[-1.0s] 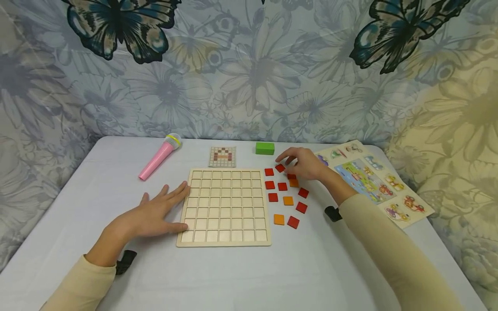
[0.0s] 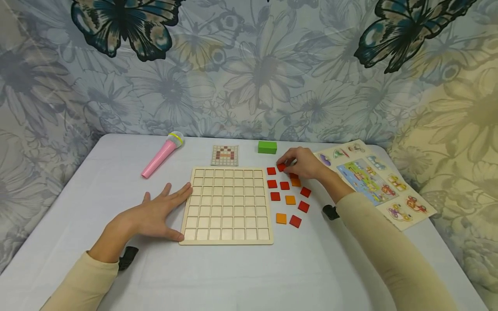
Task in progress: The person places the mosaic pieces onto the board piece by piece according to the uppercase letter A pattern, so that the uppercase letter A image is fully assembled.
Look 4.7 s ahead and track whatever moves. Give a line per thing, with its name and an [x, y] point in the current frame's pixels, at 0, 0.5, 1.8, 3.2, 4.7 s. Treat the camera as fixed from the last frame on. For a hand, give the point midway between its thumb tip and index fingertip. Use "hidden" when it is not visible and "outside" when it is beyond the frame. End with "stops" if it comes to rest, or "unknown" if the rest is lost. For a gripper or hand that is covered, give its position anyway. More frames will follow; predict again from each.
red square mosaic tile: [282, 167] [277, 164] [248, 168] [229, 172] [229, 173]
right hand: [288, 167] [283, 165] [253, 168] [235, 173] [240, 169]

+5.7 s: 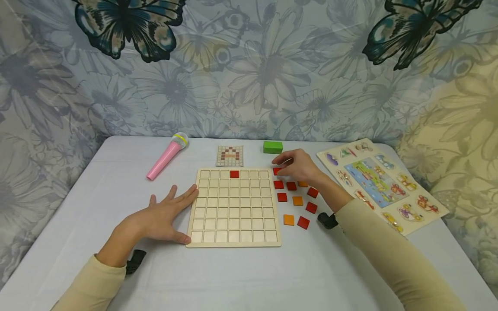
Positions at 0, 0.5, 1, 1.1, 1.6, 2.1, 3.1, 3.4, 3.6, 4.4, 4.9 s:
red square mosaic tile: [277, 171] [277, 172] [277, 171] [277, 171] [272, 171] [260, 174] [245, 182] stops
right hand: [282, 169] [284, 171] [283, 171] [283, 171] [277, 172] [266, 176] [253, 183] [252, 185] [251, 185] [252, 180] [261, 177]

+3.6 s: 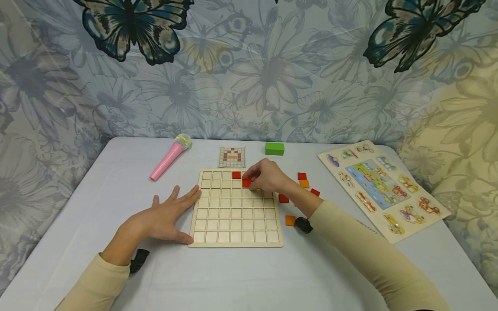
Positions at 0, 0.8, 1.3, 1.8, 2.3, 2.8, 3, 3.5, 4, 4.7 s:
red square mosaic tile: [280, 186] [280, 186] [280, 186] [280, 186] [280, 186] [280, 185] [280, 185] [280, 182] [269, 181] [245, 180]
right hand: [253, 186] [254, 180] [263, 177] [279, 178] [287, 185] [288, 186] [288, 187] [287, 183] [275, 183] [252, 183]

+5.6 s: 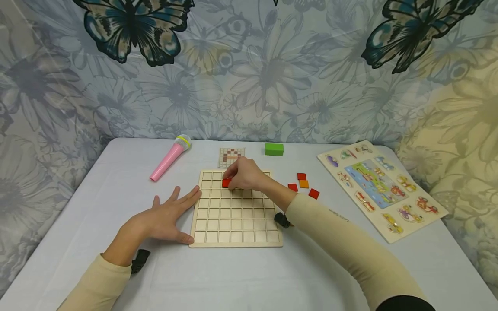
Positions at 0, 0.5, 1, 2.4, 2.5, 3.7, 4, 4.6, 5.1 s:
red square mosaic tile: [283, 198] [283, 198] [283, 198] [283, 198] [283, 198] [283, 198] [283, 198] [283, 195] [271, 191]
right hand: [233, 185] [232, 185] [232, 185] [242, 181] [244, 181] [290, 198] [291, 199] [290, 196] [278, 192]

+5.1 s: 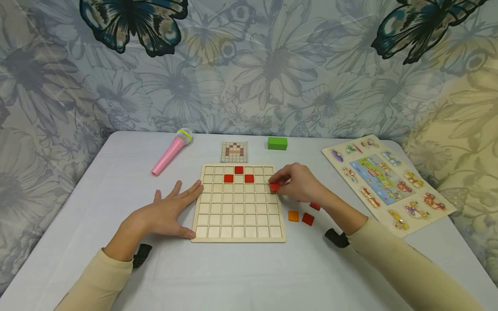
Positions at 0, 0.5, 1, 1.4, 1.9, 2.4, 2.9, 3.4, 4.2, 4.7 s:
red square mosaic tile: [275, 187] [264, 187] stops
right hand: [281, 188] [270, 188] [267, 189] [266, 190] [266, 190] [266, 190] [268, 187] [290, 176] [315, 170] [311, 170]

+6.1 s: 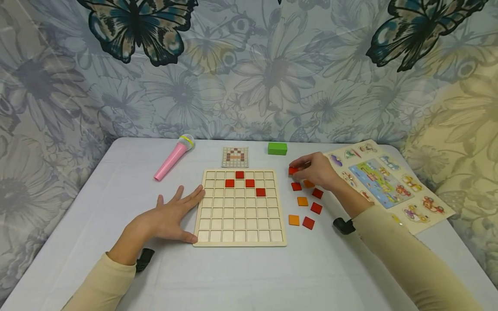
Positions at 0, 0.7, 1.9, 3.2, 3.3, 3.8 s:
red square mosaic tile: [293, 171] [267, 180] [228, 190] [219, 192] stops
right hand: [298, 172] [271, 181] [234, 192] [225, 194] stops

